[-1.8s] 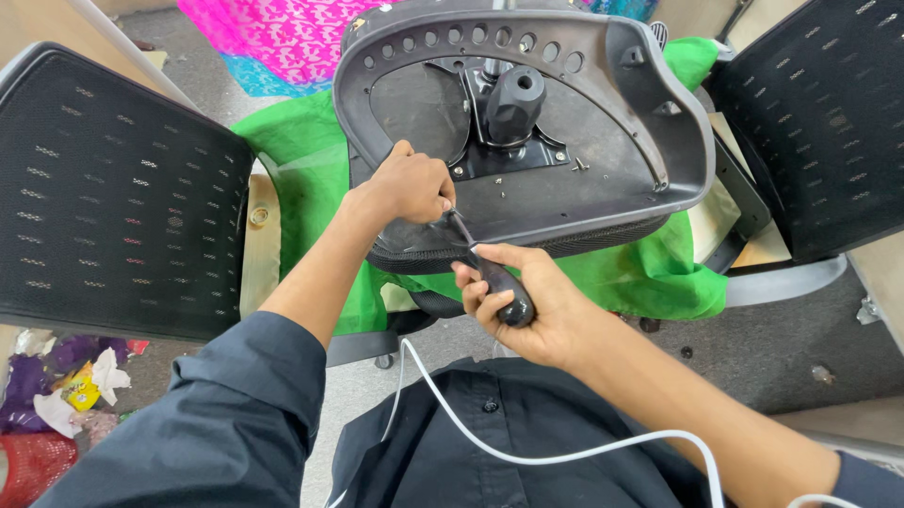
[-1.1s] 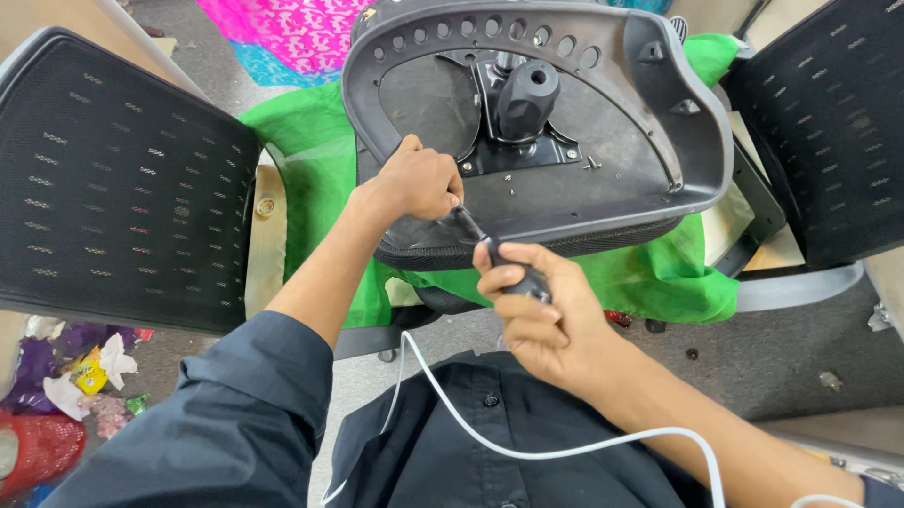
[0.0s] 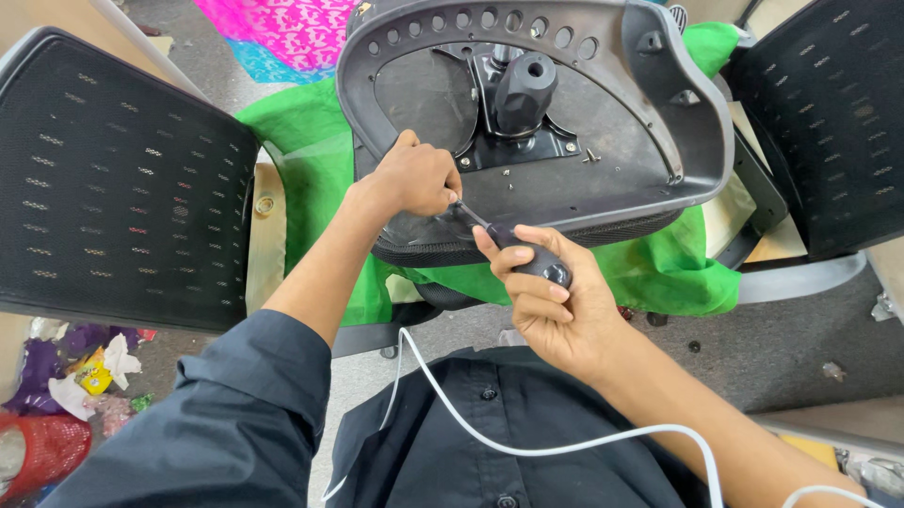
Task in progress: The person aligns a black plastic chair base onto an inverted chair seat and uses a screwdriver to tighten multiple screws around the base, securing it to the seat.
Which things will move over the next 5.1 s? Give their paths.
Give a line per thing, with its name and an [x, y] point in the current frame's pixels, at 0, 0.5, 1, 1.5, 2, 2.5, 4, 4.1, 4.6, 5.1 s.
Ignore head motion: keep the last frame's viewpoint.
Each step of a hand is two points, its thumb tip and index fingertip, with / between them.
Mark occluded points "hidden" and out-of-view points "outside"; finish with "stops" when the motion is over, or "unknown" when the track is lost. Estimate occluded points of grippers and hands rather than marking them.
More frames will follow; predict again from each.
black-handled screwdriver: [508, 244] [501, 261] [502, 243] [510, 259] [519, 238] [513, 233] [491, 232] [491, 231] [497, 243] [499, 233]
right hand: [530, 229]/[484, 232] [486, 265]/[491, 294] [519, 230]/[473, 238] [501, 254]/[499, 282] [517, 261]/[523, 220] [519, 256]/[518, 223] [495, 227]/[510, 251] [500, 230]/[514, 269] [517, 285]/[501, 224] [491, 254]/[509, 220]

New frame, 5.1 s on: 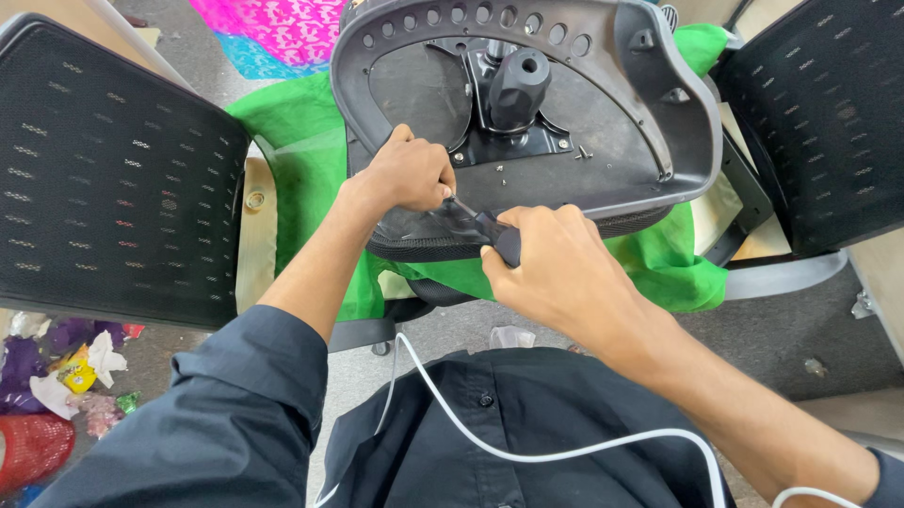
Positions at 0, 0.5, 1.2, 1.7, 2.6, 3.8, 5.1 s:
black-handled screwdriver: [494, 231] [498, 234] [496, 220] [500, 232] [502, 207] [493, 223] [503, 227]
right hand: [486, 252]/[504, 218] [507, 268]/[488, 217] [493, 238]/[499, 211] [502, 267]/[498, 213] [508, 225]/[515, 205] [486, 230]/[496, 207] [516, 259]/[505, 222]

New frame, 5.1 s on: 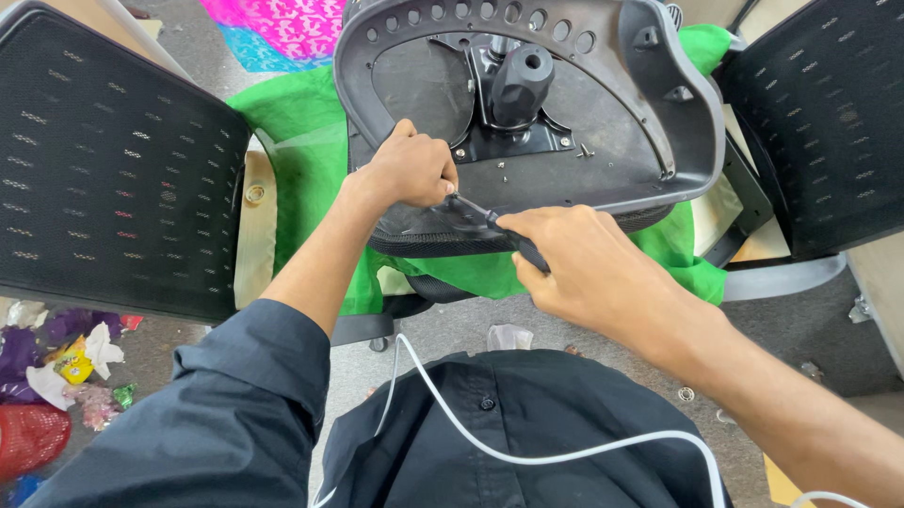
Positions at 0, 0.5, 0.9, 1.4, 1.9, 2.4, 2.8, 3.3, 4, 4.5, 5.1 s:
right hand: [515, 260]/[504, 222] [516, 238]/[516, 228] [481, 253]/[512, 249] [498, 256]/[509, 232] [500, 244]/[509, 233] [515, 275]/[509, 227] [510, 260]/[510, 242] [518, 213]/[530, 242] [498, 257]/[512, 228] [486, 234]/[513, 253] [507, 230]/[522, 246]

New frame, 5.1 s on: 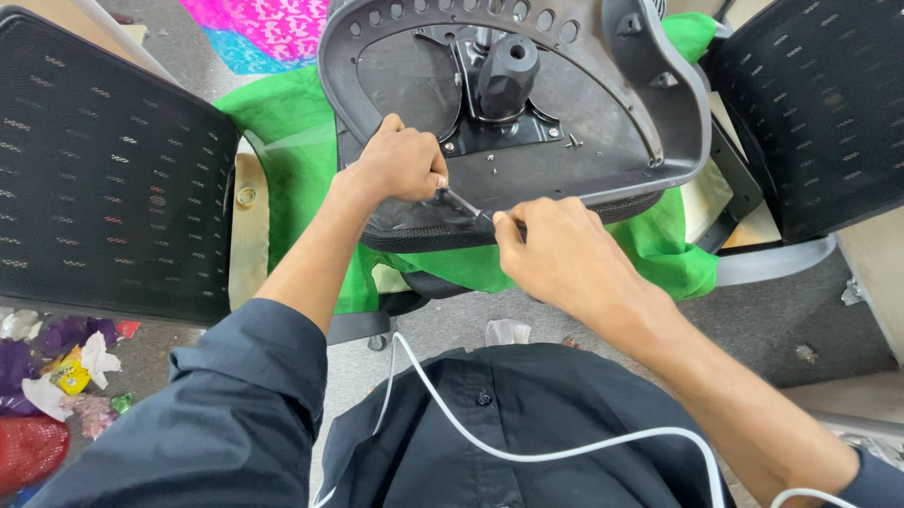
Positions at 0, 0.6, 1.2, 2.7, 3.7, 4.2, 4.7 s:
right hand: [500, 219]/[514, 235] [498, 252]/[491, 215] [492, 212]/[499, 233] [484, 242]/[493, 226] [503, 218]/[507, 199] [491, 238]/[494, 200] [488, 244]/[485, 197]

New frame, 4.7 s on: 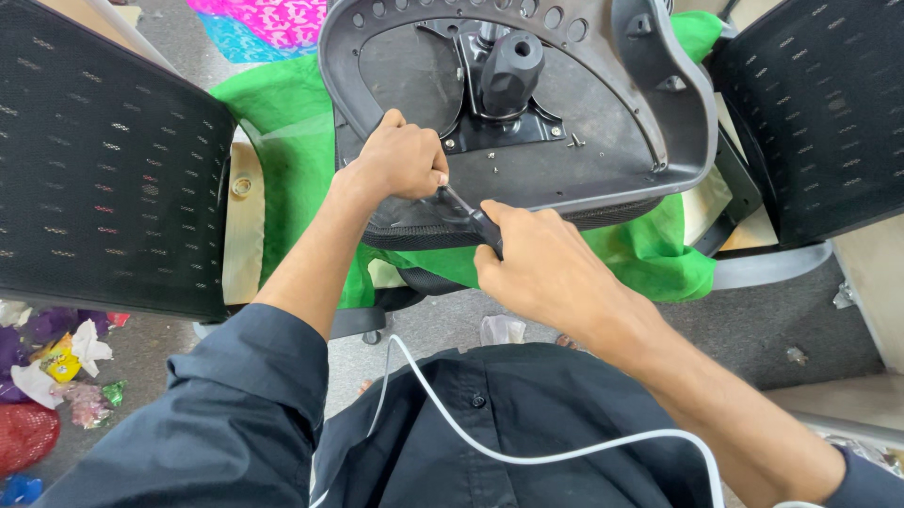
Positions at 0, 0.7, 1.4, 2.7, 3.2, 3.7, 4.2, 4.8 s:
black-handled screwdriver: [486, 227] [495, 237] [569, 206] [569, 211] [570, 210] [572, 209] [594, 205] [600, 224]
small silver screw: hidden hidden hidden hidden hidden hidden [477, 144] [492, 157]
left hand: [434, 181]/[433, 184] [435, 182]/[436, 183] [475, 176]/[481, 157] [486, 174]/[484, 163] [483, 172]/[475, 169] [475, 175]/[465, 169] [472, 139]/[479, 135] [484, 147]/[496, 144]
right hand: [488, 248]/[486, 200] [493, 242]/[503, 268] [568, 234]/[565, 233] [568, 244]/[573, 228] [570, 244]/[574, 227] [575, 245]/[579, 223] [600, 237]/[606, 200] [621, 260]/[617, 219]

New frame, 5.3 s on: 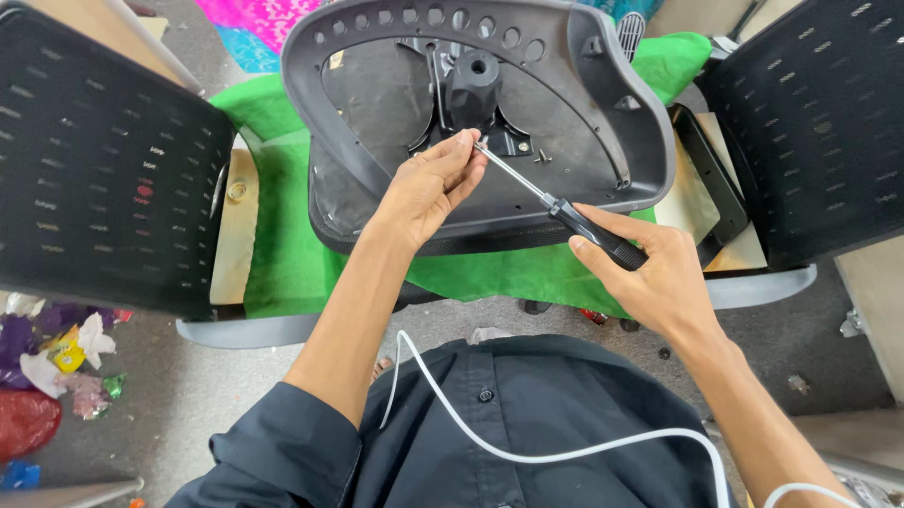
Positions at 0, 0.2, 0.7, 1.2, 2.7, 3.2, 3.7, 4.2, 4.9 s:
black-handled screwdriver: [562, 210] [571, 206] [623, 210] [694, 248] [697, 256] [693, 255] [694, 251] [698, 248] [709, 239]
small silver screw: [477, 144] [494, 138] [555, 132] [631, 175] hidden hidden hidden hidden hidden
left hand: [466, 139]/[480, 136] [479, 131]/[496, 129] [535, 148]/[546, 145] [610, 165]/[591, 157] [607, 160]/[604, 171] stops
right hand: [580, 248]/[580, 211] [588, 242]/[587, 208] [636, 241]/[632, 221] [710, 278]/[711, 260] [714, 285]/[718, 269] [711, 283]/[711, 266] [712, 277]/[711, 263] [732, 261]/[723, 252] [734, 274]/[743, 248]

